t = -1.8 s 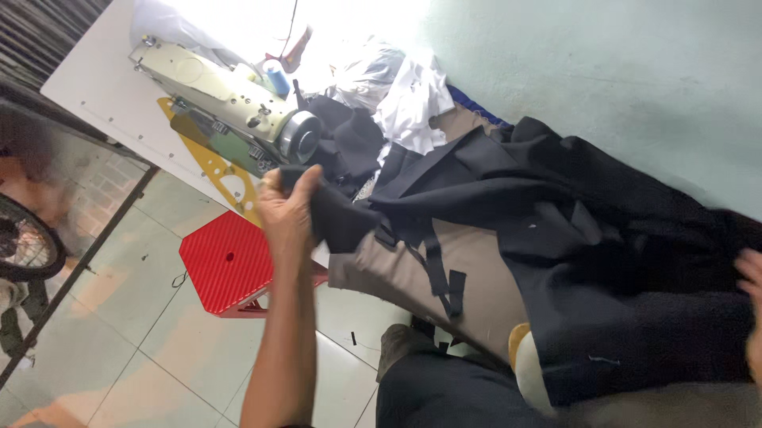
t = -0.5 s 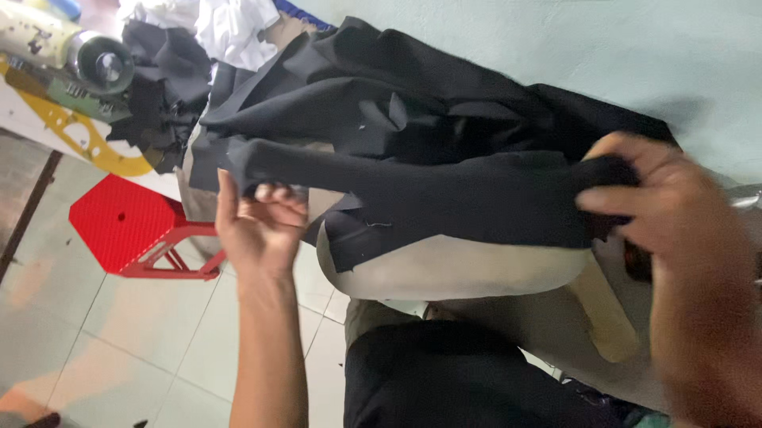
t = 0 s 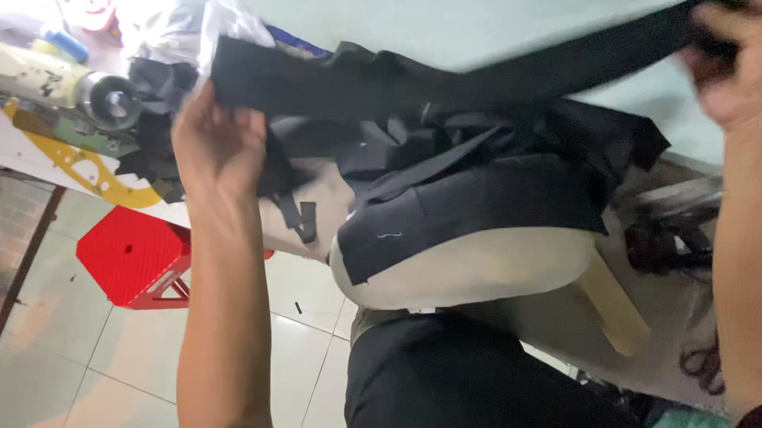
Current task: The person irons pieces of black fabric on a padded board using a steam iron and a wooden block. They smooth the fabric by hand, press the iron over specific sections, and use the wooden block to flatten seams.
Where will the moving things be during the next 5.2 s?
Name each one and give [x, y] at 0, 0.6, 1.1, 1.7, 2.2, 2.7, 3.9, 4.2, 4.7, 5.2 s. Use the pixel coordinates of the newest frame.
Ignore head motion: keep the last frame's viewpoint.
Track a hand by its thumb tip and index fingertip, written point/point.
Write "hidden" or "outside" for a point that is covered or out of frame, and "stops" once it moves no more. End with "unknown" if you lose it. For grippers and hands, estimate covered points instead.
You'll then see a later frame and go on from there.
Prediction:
black fabric piece with zipper: [452, 107] [477, 203] [443, 216] [457, 208] [470, 235] [461, 199] [460, 195] [456, 195] [464, 207] [435, 227]
left hand: [210, 82]/[206, 76] [300, 238]/[296, 226] [249, 260]/[235, 238] [393, 256]/[390, 249] [318, 251]/[293, 256] [312, 213]/[318, 194] [329, 262]/[347, 253] [342, 256]/[357, 247] [348, 272]/[360, 254] [489, 255]/[494, 204]

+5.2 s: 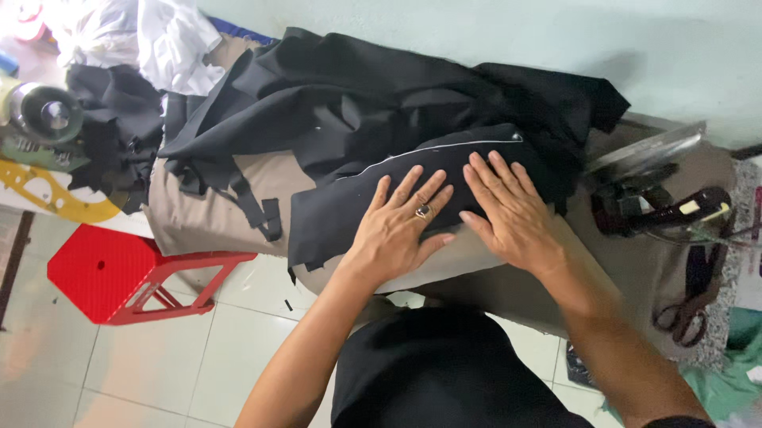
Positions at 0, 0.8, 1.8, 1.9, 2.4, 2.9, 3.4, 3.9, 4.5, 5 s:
black fabric piece with zipper: [435, 178] [435, 178] [435, 178] [435, 178] [435, 178] [435, 178] [435, 178] [381, 220] [386, 221] [388, 221]
steam iron: [652, 190] [643, 183] [389, 170] [375, 175] [362, 186] [318, 186] [257, 209] [213, 228] [214, 233] [230, 228]
left hand: [451, 241]/[451, 188] [431, 236]/[425, 190] [400, 238]/[375, 217] [391, 234]/[366, 219] [322, 267]/[302, 241] [322, 247]/[296, 220] [275, 248]/[293, 238] [299, 232]/[303, 240] [309, 229]/[311, 237] [316, 228]/[318, 236]
right hand: [462, 215]/[464, 169] [649, 192]/[669, 191] [392, 162]/[450, 152] [382, 169]/[431, 154] [388, 173]/[432, 148] [356, 174]/[404, 152] [300, 207]/[341, 171] [276, 218]/[313, 182] [268, 228]/[306, 186] [283, 209]/[309, 187]

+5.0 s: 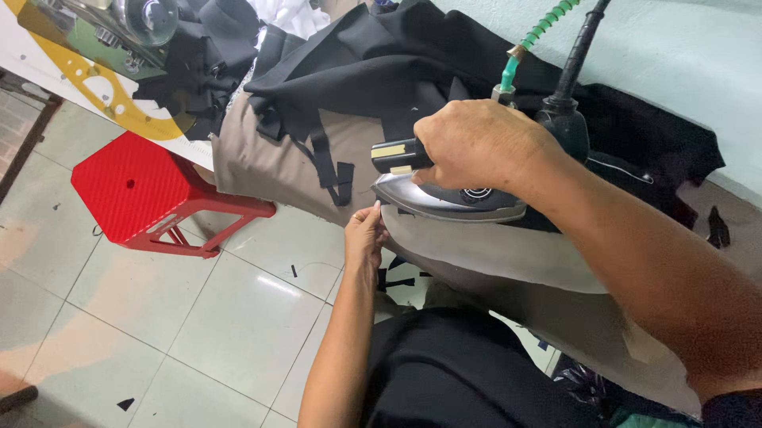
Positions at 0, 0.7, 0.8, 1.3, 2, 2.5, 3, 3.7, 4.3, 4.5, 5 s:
black fabric piece with zipper: [482, 214] [511, 216] [511, 216] [511, 216] [474, 201] [485, 208] [501, 215] stops
steam iron: [464, 183] [469, 182] [470, 183] [473, 185] [513, 168] [561, 172] [568, 179] [551, 182] [540, 186] [520, 182] [464, 184]
wooden block: [641, 341] [641, 341] [641, 341] [641, 341] hidden hidden hidden [646, 325] [535, 317] [434, 328] [320, 309]
left hand: [380, 202]/[379, 211] [382, 280]/[384, 288] [366, 302]/[363, 312] [372, 257]/[385, 265] [358, 195]/[370, 206] [355, 212]/[370, 223] [389, 219]/[386, 206] [642, 314]/[652, 286] [546, 349]/[560, 324] [438, 346]/[433, 302] [295, 300]/[331, 295]
right hand: [414, 176]/[446, 159] [419, 176]/[445, 159] [421, 175]/[446, 157] [425, 185]/[442, 166] [476, 143]/[500, 134] [527, 141]/[555, 135] [528, 159]/[555, 148] [513, 178]/[546, 158] [475, 188]/[525, 160] [458, 204]/[504, 165] [420, 183]/[424, 181]

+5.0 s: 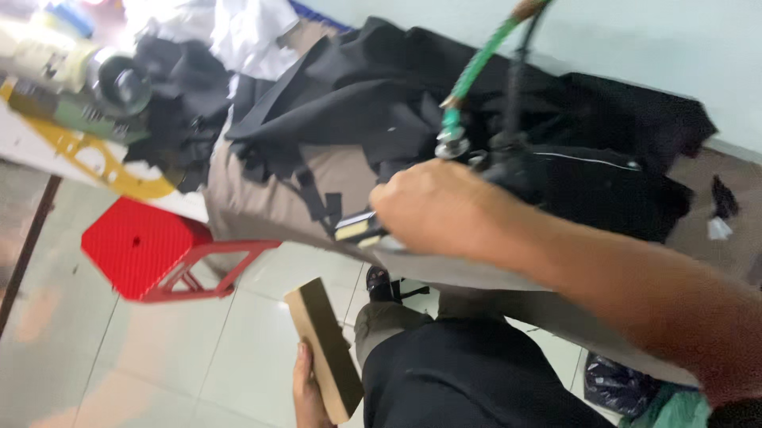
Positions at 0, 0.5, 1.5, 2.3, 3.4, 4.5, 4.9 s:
steam iron: [441, 214] [485, 198] [591, 183] [670, 215] [681, 251] [586, 182] [574, 184]
wooden block: [325, 351] [335, 300] [542, 188] [589, 180] [610, 214] [478, 220] [481, 223]
left hand: [300, 344]/[336, 331] [304, 300]/[295, 278] [451, 234]/[473, 193] [509, 218]/[527, 174] [517, 245]/[543, 211] [414, 258]/[418, 216] [415, 257]/[418, 216]
right hand: [397, 220]/[402, 216] [440, 175]/[442, 188] [573, 142]/[579, 166] [661, 171]/[675, 191] [673, 221]/[704, 229] [559, 158]/[565, 160] [540, 165]/[551, 162]

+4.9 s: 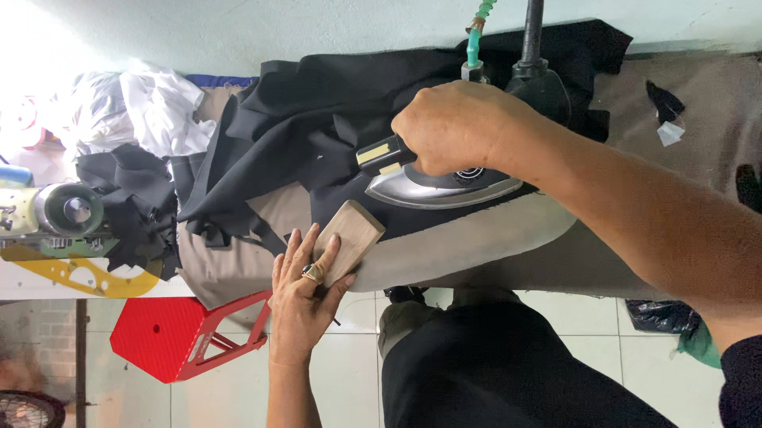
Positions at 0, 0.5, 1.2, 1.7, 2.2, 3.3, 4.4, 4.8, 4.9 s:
steam iron: [458, 163] [461, 172] [517, 195] [597, 209] [609, 171] [497, 137] [410, 179] [389, 188] [384, 193]
wooden block: [337, 252] [332, 255] [357, 222] [428, 194] [413, 199] [348, 231] [321, 279] [320, 315] [323, 321]
left hand: [350, 278]/[338, 240] [347, 282]/[331, 244] [382, 242]/[375, 201] [449, 219]/[461, 174] [437, 222]/[440, 177] [373, 248]/[362, 208] [341, 302]/[314, 273] [317, 310]/[298, 290] [314, 315]/[300, 295]
right hand: [420, 158]/[432, 149] [410, 212]/[440, 159] [494, 204]/[507, 195] [586, 217]/[593, 204] [599, 157]/[620, 144] [477, 117]/[488, 117] [381, 166]/[383, 178] [360, 185]/[361, 192] [355, 191]/[357, 200]

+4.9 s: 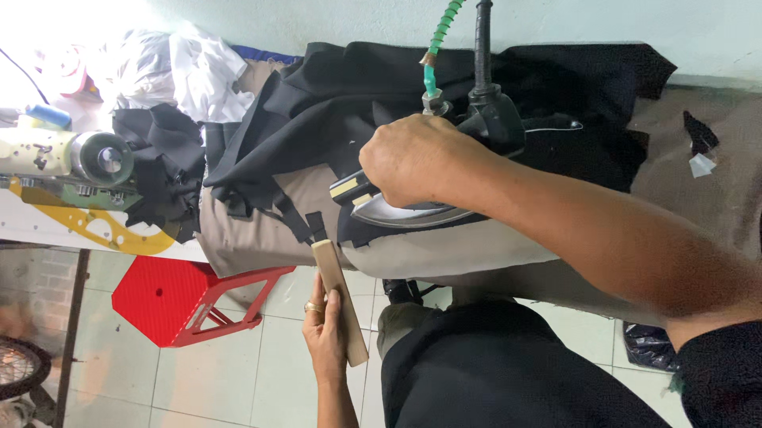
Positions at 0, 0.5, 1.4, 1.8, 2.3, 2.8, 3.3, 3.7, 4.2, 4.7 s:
steam iron: [429, 181] [405, 214] [555, 178] [494, 183] [381, 205] [410, 186] [503, 178] [552, 169] [599, 168] [643, 185]
wooden block: [339, 302] [319, 279] [376, 216] [349, 238] [335, 323] [307, 276] [357, 225] [395, 201] [431, 182] [467, 168]
left hand: [332, 295]/[319, 274] [317, 275]/[297, 252] [395, 240]/[402, 195] [357, 267]/[340, 233] [328, 318]/[314, 298] [311, 279]/[290, 252] [371, 252]/[378, 212] [409, 229]/[423, 189] [446, 211]/[464, 171] [484, 199]/[505, 161]
right hand: [402, 174]/[400, 184] [379, 225]/[377, 226] [492, 161]/[542, 157] [429, 205]/[462, 172] [348, 203]/[347, 211] [382, 180]/[380, 184] [480, 143]/[490, 165] [539, 127]/[547, 150] [595, 133]/[597, 140] [627, 143]/[648, 157]

